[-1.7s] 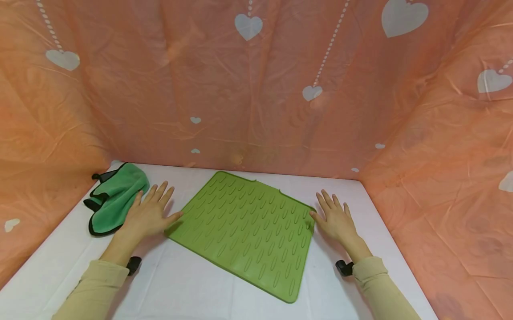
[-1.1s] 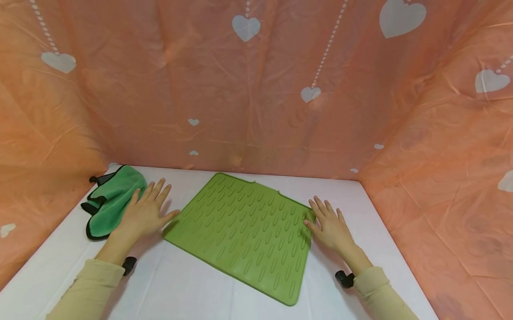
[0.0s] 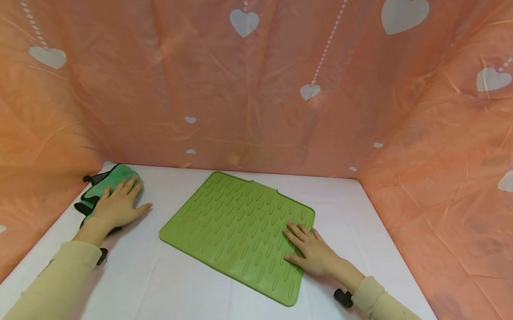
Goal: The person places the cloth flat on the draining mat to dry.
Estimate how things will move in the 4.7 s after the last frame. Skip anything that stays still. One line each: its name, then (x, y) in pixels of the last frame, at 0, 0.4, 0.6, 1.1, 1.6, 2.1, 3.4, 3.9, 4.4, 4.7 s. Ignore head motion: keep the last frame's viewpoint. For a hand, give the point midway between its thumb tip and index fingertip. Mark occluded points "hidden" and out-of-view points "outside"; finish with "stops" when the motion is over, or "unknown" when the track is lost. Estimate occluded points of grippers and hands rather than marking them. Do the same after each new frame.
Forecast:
green cloth with black trim: (107, 190) (107, 190) (107, 190) (112, 195) (111, 203) (118, 200) (220, 200) (239, 228) (244, 230) (244, 230)
left hand: (144, 193) (140, 194) (138, 193) (136, 192) (132, 185) (136, 173) (233, 178) (257, 213) (257, 239) (259, 241)

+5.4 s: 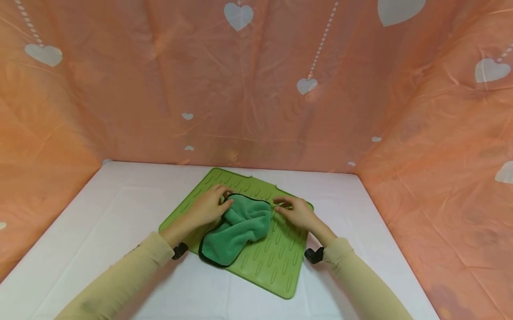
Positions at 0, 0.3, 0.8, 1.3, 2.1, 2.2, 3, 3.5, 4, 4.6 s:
green cloth with black trim: (236, 228) (236, 228) (236, 227) (239, 218) (238, 214) (237, 214) (236, 216) (239, 212) (239, 212) (240, 207)
left hand: (231, 197) (227, 200) (228, 201) (227, 186) (227, 179) (226, 180) (227, 187) (242, 229) (238, 250) (232, 231)
right hand: (271, 205) (264, 204) (265, 205) (274, 193) (270, 185) (267, 185) (271, 189) (277, 204) (275, 209) (276, 201)

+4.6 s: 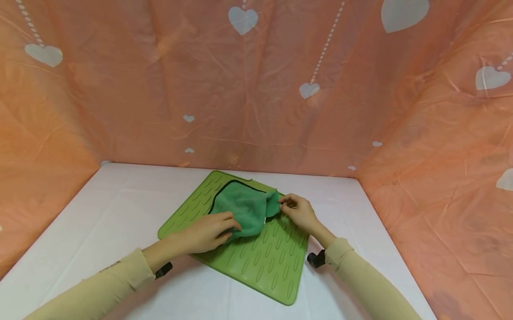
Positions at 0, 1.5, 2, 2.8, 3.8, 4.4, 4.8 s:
green cloth with black trim: (240, 211) (241, 205) (242, 202) (243, 201) (246, 232) stops
left hand: (233, 235) (213, 212) (224, 232) (219, 221) (238, 273) (232, 212) (224, 193)
right hand: (277, 205) (281, 205) (268, 215) (271, 209) (295, 223) (299, 200) (297, 206)

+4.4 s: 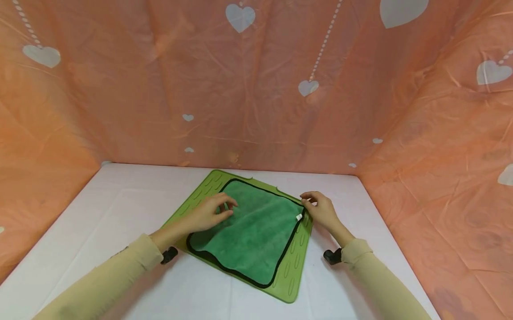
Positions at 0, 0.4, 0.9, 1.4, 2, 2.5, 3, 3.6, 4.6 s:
left hand: (232, 211) (224, 192) (224, 191) (222, 185) (221, 185) (221, 188) (217, 207) (195, 242) (187, 246)
right hand: (299, 199) (298, 204) (296, 206) (296, 205) (294, 200) (297, 200) (281, 220) (263, 266) (260, 281)

